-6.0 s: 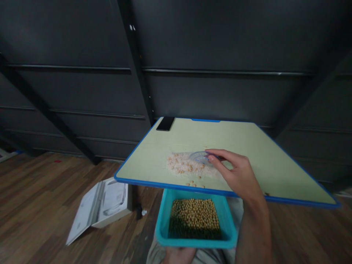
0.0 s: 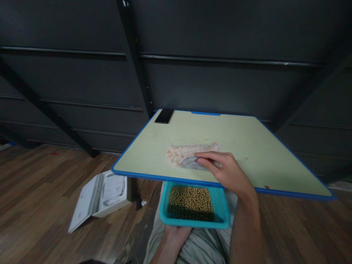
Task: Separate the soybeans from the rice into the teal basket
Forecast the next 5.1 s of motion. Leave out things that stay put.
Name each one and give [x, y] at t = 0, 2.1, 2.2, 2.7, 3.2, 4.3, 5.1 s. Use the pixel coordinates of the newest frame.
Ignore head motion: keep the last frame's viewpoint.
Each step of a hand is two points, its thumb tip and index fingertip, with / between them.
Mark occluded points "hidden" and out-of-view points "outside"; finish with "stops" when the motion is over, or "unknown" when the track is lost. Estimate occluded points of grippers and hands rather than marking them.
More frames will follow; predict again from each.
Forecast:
clear plastic protractor: [192, 163] [195, 152] [191, 153] [189, 158] [188, 162] [187, 162] [183, 168]
right hand: [200, 161]/[192, 158] [202, 151]/[195, 149] [198, 152]/[191, 150] [196, 156]/[189, 154] [195, 159]/[188, 156] [193, 159]/[186, 157] [190, 164]/[183, 162]

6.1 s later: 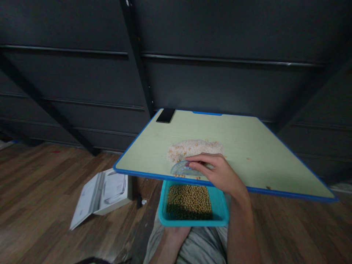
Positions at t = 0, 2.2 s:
clear plastic protractor: [183, 169] [212, 138]
left hand: [188, 195]/[195, 188] [192, 209]/[192, 196]
right hand: [190, 165]/[183, 163] [219, 136]/[214, 132]

